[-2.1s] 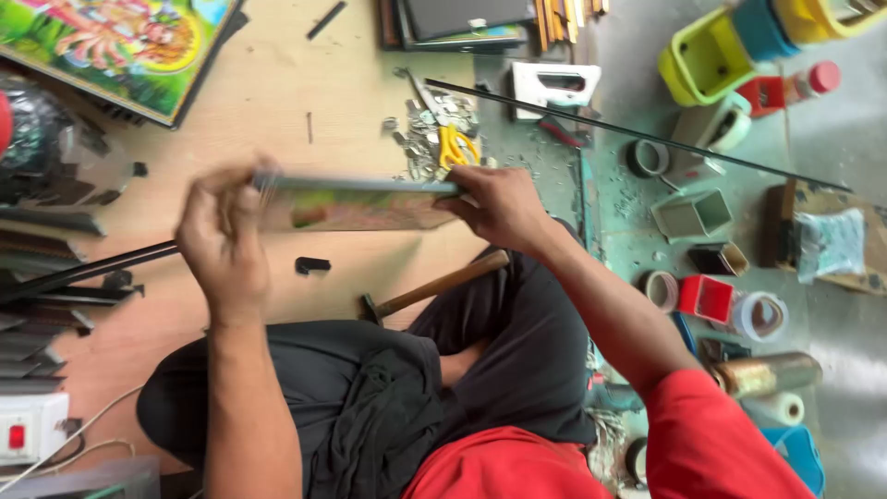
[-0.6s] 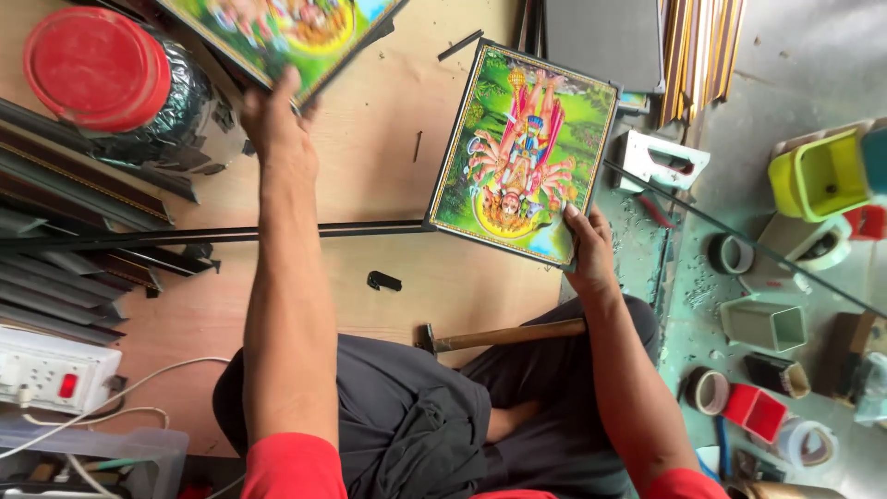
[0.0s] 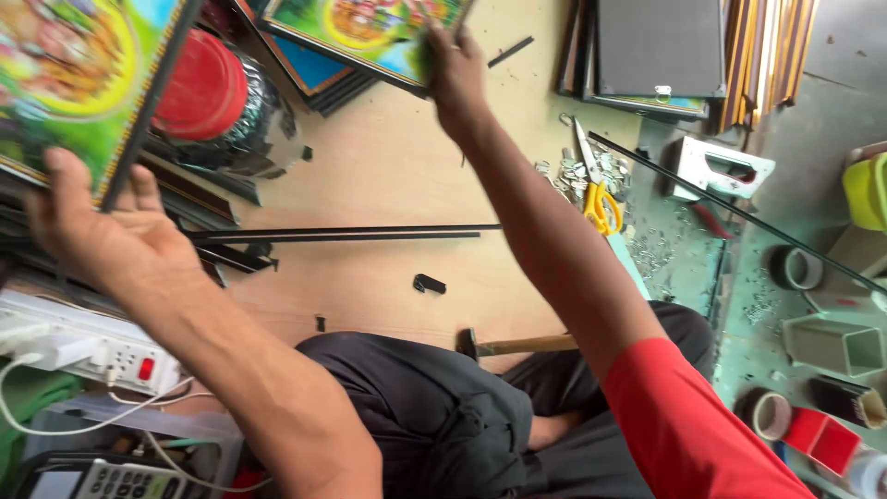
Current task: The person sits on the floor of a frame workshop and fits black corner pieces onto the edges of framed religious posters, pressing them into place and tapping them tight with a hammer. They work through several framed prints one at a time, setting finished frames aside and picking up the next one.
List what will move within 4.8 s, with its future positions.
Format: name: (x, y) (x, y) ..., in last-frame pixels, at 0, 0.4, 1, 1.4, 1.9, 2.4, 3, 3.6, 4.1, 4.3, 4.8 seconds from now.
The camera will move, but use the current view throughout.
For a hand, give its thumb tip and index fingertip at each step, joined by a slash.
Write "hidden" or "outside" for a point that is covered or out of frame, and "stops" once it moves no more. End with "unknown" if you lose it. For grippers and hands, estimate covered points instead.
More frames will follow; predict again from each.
black-framed deity print: (363, 28) (365, 62) stops
black-framed deity print: (76, 76) (148, 85) (254, 66) (276, 105) (300, 126) (280, 145) (278, 147) (257, 154) (267, 154) (333, 186) (672, 348)
black-framed deity print: hidden hidden hidden hidden hidden hidden (419, 155) (457, 251) (514, 232) (625, 183) (786, 221)
left hand: (52, 153)/(36, 143) (129, 141)/(108, 135) (137, 198)/(137, 174) (191, 164)/(174, 156) (170, 183)/(191, 171) (119, 195)/(140, 165) (121, 220)/(124, 171) (105, 239)/(115, 191) (112, 243)/(126, 201) unknown
right hand: (434, 27)/(427, 17) (438, 103)/(470, 68) (662, 250)/(768, 249) (675, 235)/(757, 226) (675, 236)/(682, 233) (643, 224)/(635, 213) (636, 236)/(641, 227) (533, 232)/(529, 234) (559, 216)/(547, 218) (725, 195)/(708, 185) (774, 209)/(755, 209)

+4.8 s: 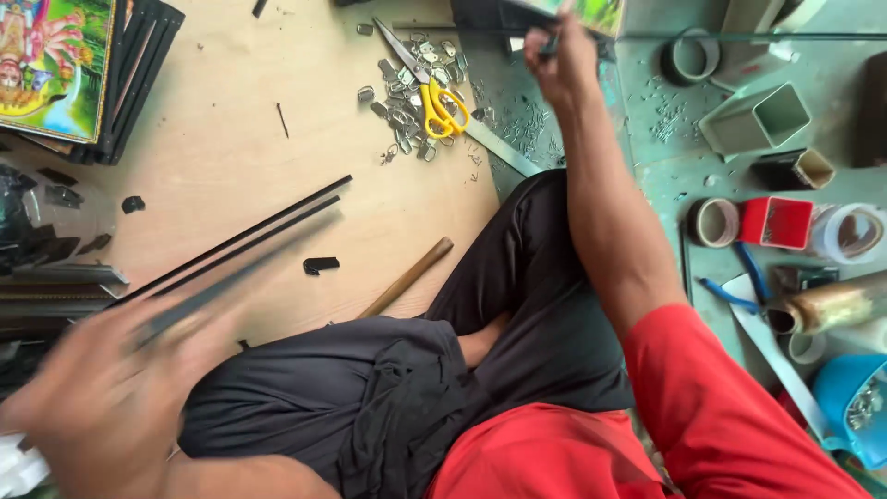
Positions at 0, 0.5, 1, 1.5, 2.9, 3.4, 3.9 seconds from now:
black-framed deity print: (222, 291) (135, 332) (100, 356) (107, 354) (141, 323) (133, 322) (124, 324)
black-framed deity print: (575, 14) (500, 39) stops
small black corner piece: hidden hidden (230, 295) (233, 292) (271, 268) (260, 269) (246, 277)
left hand: (182, 306)/(139, 301) (256, 291)/(203, 255) (258, 286)/(199, 304) (270, 298)/(204, 268) (280, 271)/(255, 248) (274, 267)/(233, 272) (267, 274)/(227, 270)
right hand: (571, 4)/(556, 15) (396, 156)/(395, 129) (255, 296)/(228, 285) (401, 101)/(396, 68) (494, 106)/(493, 105) (279, 257)/(275, 249) (256, 267)/(250, 256)

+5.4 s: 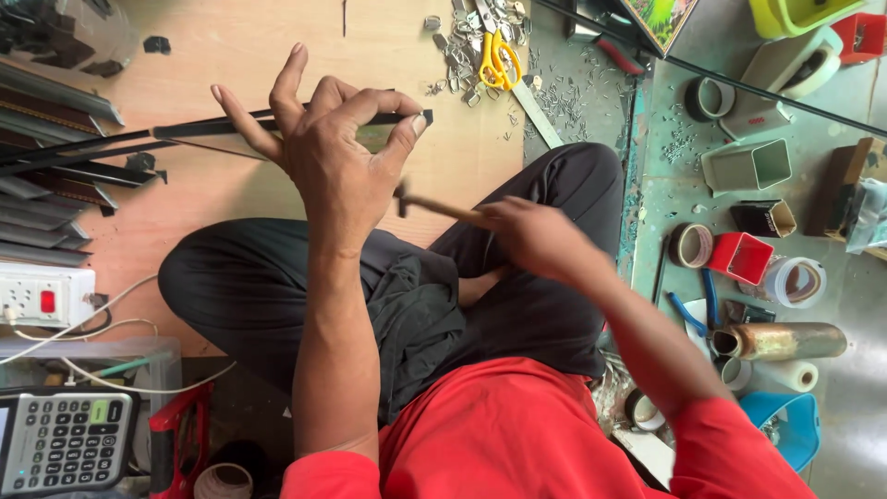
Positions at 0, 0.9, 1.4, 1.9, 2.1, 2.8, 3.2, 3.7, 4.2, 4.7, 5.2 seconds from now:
black-framed deity print: (284, 132) (289, 129) (290, 133) (307, 135) (361, 135) (432, 112) (438, 116) (438, 121) (437, 111) (462, 115) (454, 125)
wooden-handled hammer: (457, 213) (506, 147) (559, 157) (461, 237) (455, 239) (455, 239) (455, 239) (455, 239) (455, 239) (455, 239) (459, 189)
small black corner piece: (423, 118) (424, 120) (424, 121) (424, 121) (397, 126) (313, 141) (332, 140) (340, 138) hidden hidden hidden
left hand: (420, 117)/(411, 116) (417, 121)/(408, 121) (411, 130)/(406, 118) (414, 137)/(405, 120) (393, 113)/(381, 105) (327, 147)/(318, 128) (347, 142)/(339, 126) (334, 134)/(342, 116) (337, 129)/(329, 119) (345, 136)/(341, 132) (343, 136)/(339, 133)
right hand: (498, 235)/(483, 218) (570, 194)/(573, 150) (603, 208)/(588, 168) (516, 259)/(499, 232) (527, 212)/(518, 194) (572, 93)/(571, 88) (586, 86)/(588, 83) (406, 116)/(401, 106) (345, 125)/(341, 115) (388, 169)/(359, 152) (489, 228)/(476, 208)

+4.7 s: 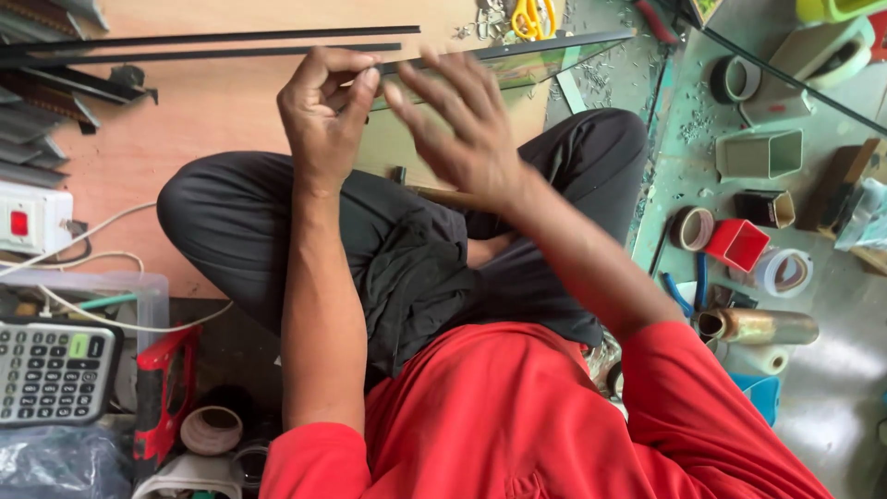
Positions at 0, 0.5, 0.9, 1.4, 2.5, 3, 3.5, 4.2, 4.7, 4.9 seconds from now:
black-framed deity print: (506, 64) (495, 74) (498, 70) (484, 77) (315, 41) (282, 33) (270, 13) (273, 19) (256, 33) (247, 38)
wooden-handled hammer: (443, 197) (485, 149) (468, 78) (468, 74) (469, 185) stops
left hand: (372, 71)/(368, 65) (369, 70)/(365, 67) (368, 69)/(364, 66) (367, 78)/(358, 66) (321, 61)/(314, 42) (380, 54)/(360, 46) (432, 61)/(384, 25) (433, 56)/(389, 36) (430, 61)/(383, 38) (430, 67)/(389, 32)
right hand: (414, 115)/(389, 91) (515, 195)/(506, 170) (504, 132)/(497, 83) (518, 118)/(493, 70) (565, 36)/(566, 35) outside outside outside (439, 66)/(436, 25) (450, 59)/(444, 29)

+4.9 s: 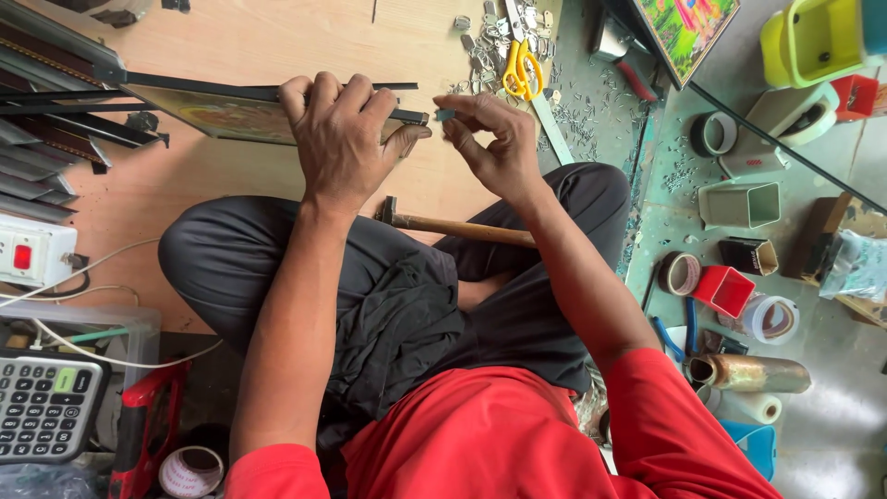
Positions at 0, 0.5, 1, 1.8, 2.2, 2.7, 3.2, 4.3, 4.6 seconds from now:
black-framed deity print: (263, 111) (262, 113) (275, 119) (304, 112) (291, 115) (290, 113) (288, 114) (295, 121) (286, 120)
wooden-handled hammer: (460, 229) (460, 229) (460, 229) (460, 229) (460, 229) (460, 229) (460, 229) (479, 224) (622, 152)
small black corner piece: (109, 75) (110, 78) hidden hidden (154, 85) (151, 82) (147, 85) (158, 95) (152, 98)
small black corner piece: (445, 115) (414, 120) (418, 125) (442, 130) (446, 132) stops
left hand: (425, 132)/(389, 103) (426, 135)/(390, 111) (435, 137)/(397, 121) (433, 135)/(433, 120) (456, 150)/(435, 122) (458, 140)/(439, 125) (458, 137)/(431, 124) (447, 142)/(441, 136) (444, 136)/(435, 129)
right hand: (443, 126)/(437, 101) (431, 130)/(417, 106) (565, 120)/(574, 96) (600, 105)/(605, 101) (602, 97)/(601, 95) (598, 88)/(599, 92) (453, 130)/(456, 119) (475, 232)/(463, 208) (597, 206)/(593, 176)

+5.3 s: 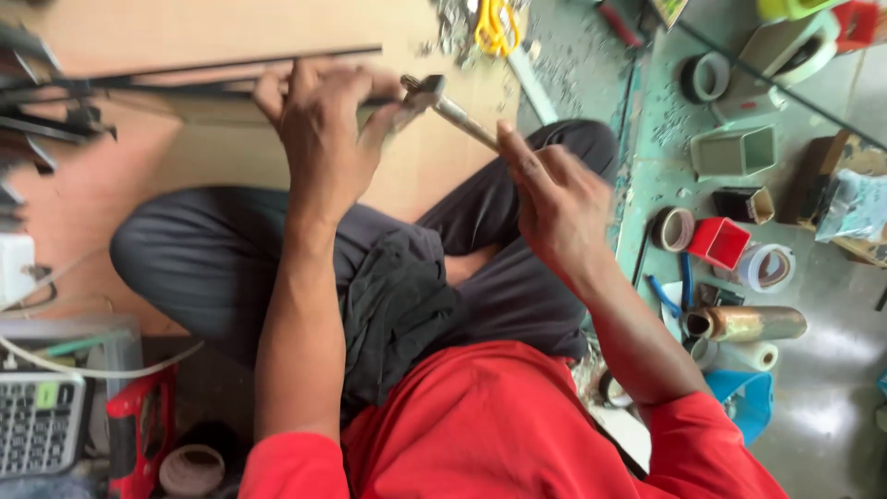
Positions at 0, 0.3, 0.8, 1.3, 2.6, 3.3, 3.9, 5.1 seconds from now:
black-framed deity print: (238, 101) (236, 93) (239, 101) (384, 42) (402, 87) (361, 74) (401, 70) (410, 79)
wooden-handled hammer: (478, 132) (481, 121) (448, 208) (451, 202) (451, 202) (451, 202) (451, 202) (415, 105)
small black corner piece: (403, 96) (400, 95) (395, 94) (259, 68) hidden hidden hidden hidden
left hand: (405, 108)/(396, 94) (401, 101)/(402, 88) (374, 92)/(367, 84) (273, 73)/(254, 63) (305, 88)/(306, 74) (291, 87)/(284, 68) (309, 89)/(298, 82) (309, 87)/(300, 85)
right hand: (543, 165)/(530, 140) (536, 169)/(526, 125) (488, 203)/(474, 183) (541, 68)/(546, 60) (616, 40)/(611, 37) (296, 74)/(287, 56) (328, 104)/(295, 91) (477, 135)/(439, 90)

